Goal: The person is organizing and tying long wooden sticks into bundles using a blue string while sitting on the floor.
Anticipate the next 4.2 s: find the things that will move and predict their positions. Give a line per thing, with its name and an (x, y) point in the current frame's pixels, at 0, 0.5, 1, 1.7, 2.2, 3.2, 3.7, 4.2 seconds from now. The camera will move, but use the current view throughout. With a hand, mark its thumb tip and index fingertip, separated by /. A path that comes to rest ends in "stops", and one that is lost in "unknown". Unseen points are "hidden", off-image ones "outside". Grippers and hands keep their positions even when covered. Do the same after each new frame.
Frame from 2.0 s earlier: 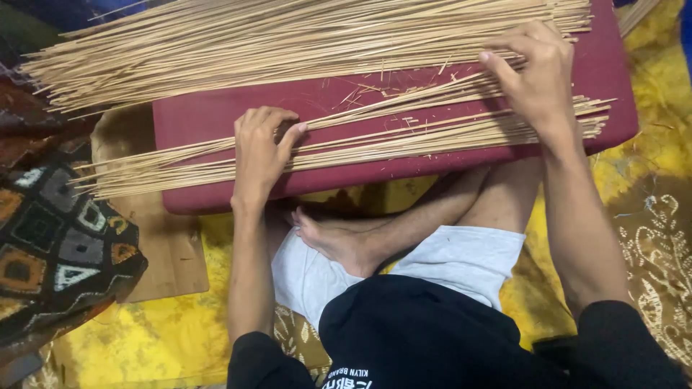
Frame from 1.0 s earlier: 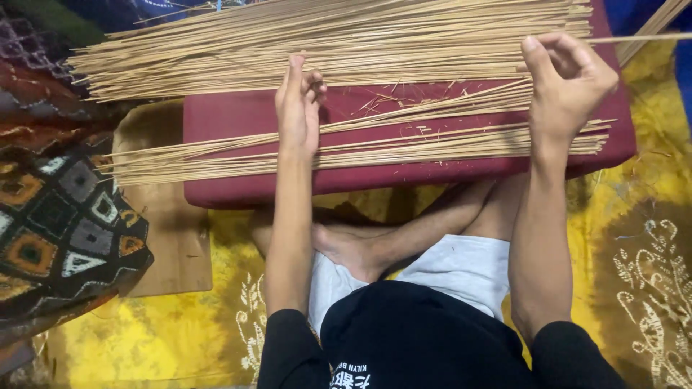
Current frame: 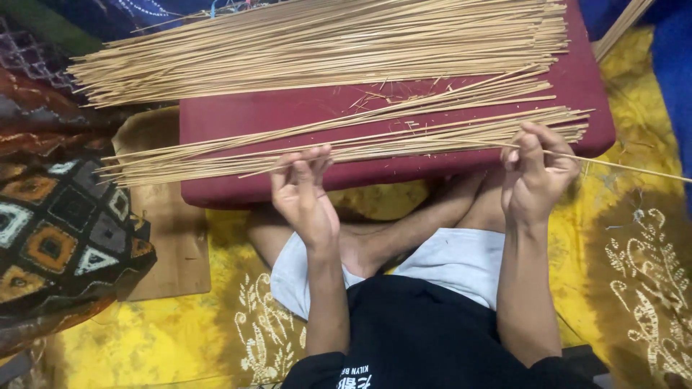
thin wooden stick: (497, 145) (527, 174) (610, 175) (573, 173) (532, 170) (407, 181) (369, 183) (275, 206)
left hand: (294, 161)/(296, 154) (290, 174)/(304, 166) (352, 189)/(369, 183) (350, 181)/(365, 178) (331, 183)/(343, 180) (355, 177)/(362, 176) (331, 181)/(336, 178) (372, 179)/(373, 179)
right hand: (525, 133)/(527, 125) (454, 173)/(448, 174) (415, 179)/(412, 180) (423, 176)/(411, 179) (468, 165)/(445, 172) (443, 169)/(437, 177) (454, 171)/(442, 173) (473, 154)/(459, 159)

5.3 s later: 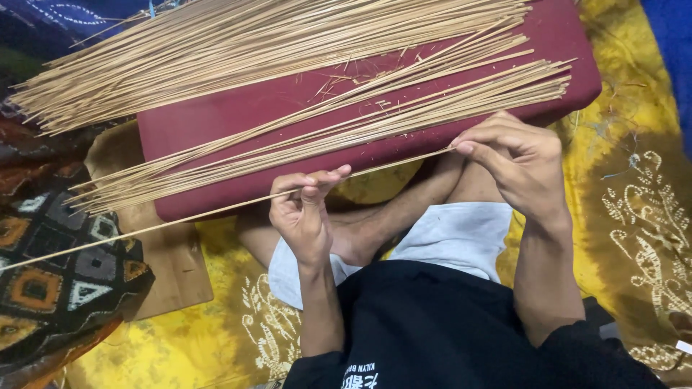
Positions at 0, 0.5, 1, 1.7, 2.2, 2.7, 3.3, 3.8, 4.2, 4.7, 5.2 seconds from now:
thin wooden stick: (184, 220) (185, 234) (195, 226) (199, 215) (200, 217) (160, 224) (169, 192) (164, 131) (256, 138) (284, 116) hidden
left hand: (306, 185)/(311, 183) (318, 185)/(322, 182) (332, 182)/(330, 165) (340, 176)/(343, 161) (324, 164)/(331, 153) (369, 165)/(368, 151) (283, 139)/(286, 134) (292, 112)/(299, 95) (208, 133)/(215, 127) (186, 142)/(198, 156) (279, 98)/(273, 89)
right hand: (456, 145)/(457, 144) (451, 125)/(450, 126) (459, 92)/(460, 92) (446, 60)/(454, 66) (423, 132)/(421, 95) (421, 152)/(421, 144) (437, 137)/(434, 133) (423, 106)/(425, 103) (473, 53)/(476, 39) (479, 50)/(483, 39) (352, 74)/(362, 68)

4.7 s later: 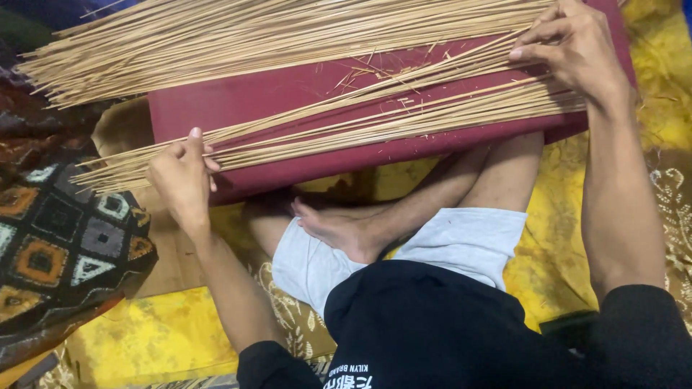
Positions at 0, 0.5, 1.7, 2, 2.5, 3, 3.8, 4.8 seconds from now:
thin wooden stick: hidden hidden hidden (485, 15) (480, 158) (572, 162) (632, 172) (643, 162)
left hand: (199, 133)/(210, 147) (299, 93)/(294, 83) (265, 41)/(264, 31) (245, 48)/(269, 50) (269, 171)/(302, 175) (298, 177)/(317, 168) (333, 186)/(341, 180) (304, 216)/(310, 212)
right hand: (513, 55)/(520, 43) (377, 71)/(387, 65) outside (480, 13)/(509, 9) (530, 128)/(510, 133) (502, 143)/(489, 146) (467, 160)/(437, 177) (433, 170)/(410, 190)

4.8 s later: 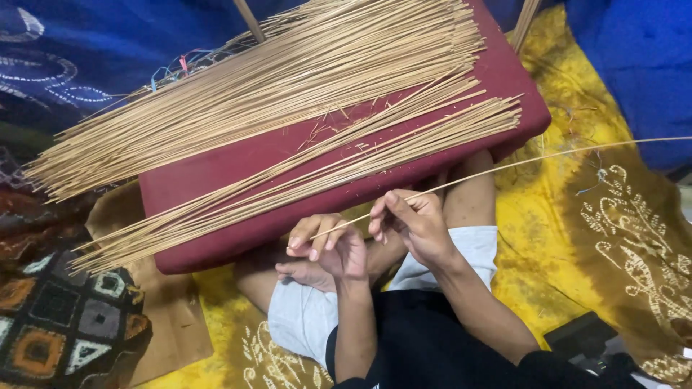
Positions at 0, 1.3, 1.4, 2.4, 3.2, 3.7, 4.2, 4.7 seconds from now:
thin wooden stick: (546, 157) (474, 174) (474, 172) (396, 189) (474, 168) (344, 199) (291, 232) (239, 259)
left hand: (285, 250)/(290, 247) (311, 206)/(338, 212) (317, 207)/(341, 206) (331, 205)/(355, 203) (325, 200)/(351, 202) (321, 199)/(337, 199) (326, 214)/(331, 213) (326, 209)/(335, 206)
right hand: (390, 192)/(375, 213) (386, 187)/(376, 194) (386, 185)/(375, 194) (382, 187)/(375, 197) (394, 193)/(389, 192) (392, 191)/(390, 188) (390, 193)/(382, 198) (388, 188)/(379, 198)

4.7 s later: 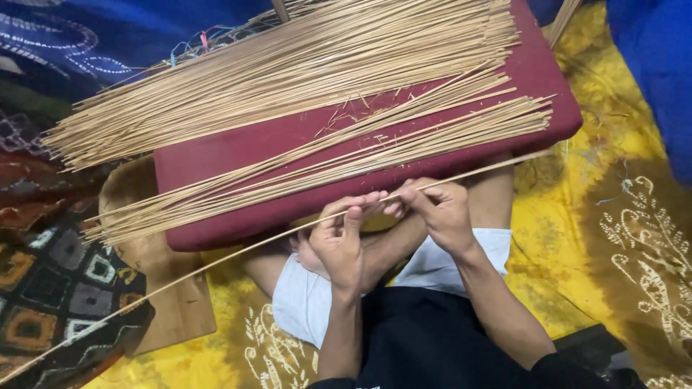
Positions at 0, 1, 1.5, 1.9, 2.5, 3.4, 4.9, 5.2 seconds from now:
thin wooden stick: (254, 246) (183, 238) (182, 255) (183, 258) (178, 261) (133, 211) (291, 159) hidden
left hand: (345, 203)/(354, 200) (321, 202)/(340, 202) (299, 206)/(317, 204) (299, 206)/(317, 203) (313, 210)/(332, 211) (345, 198)/(346, 195) (282, 170)/(272, 153) (287, 169)/(280, 160)
right hand: (410, 187)/(399, 196) (440, 173)/(413, 179) (420, 183)/(409, 179) (422, 176)/(413, 169) (444, 155)/(440, 167) (399, 189)/(396, 189) (490, 91)/(482, 83) (483, 92)/(482, 80)

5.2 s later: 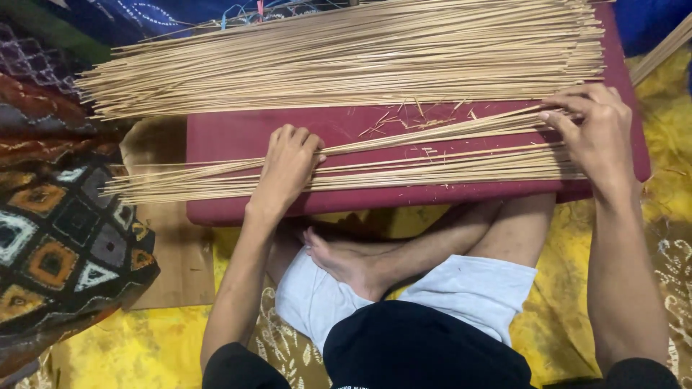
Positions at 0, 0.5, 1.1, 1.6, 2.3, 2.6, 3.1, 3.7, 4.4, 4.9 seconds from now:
small bundle of wooden sticks: (337, 149) (324, 141) (326, 148) (309, 163) (298, 161) (319, 172) (312, 176) (296, 181) (356, 175) (373, 173)
left hand: (323, 156)/(318, 145) (325, 145)/(317, 138) (352, 157)/(337, 144) (392, 157)/(370, 151) (390, 148)/(360, 146) (419, 158)/(389, 152) (431, 169)/(405, 161) (404, 171)/(381, 161) (398, 175)/(375, 170) (385, 186)/(382, 152)
right hand: (548, 115)/(550, 101) (488, 130)/(498, 104) (450, 143)/(469, 134) (450, 159)/(481, 147) (584, 94)/(588, 131) (636, 93)/(525, 77) (628, 108)/(514, 96) (529, 134)/(554, 155) (467, 172)/(464, 149) (485, 164)/(481, 156)

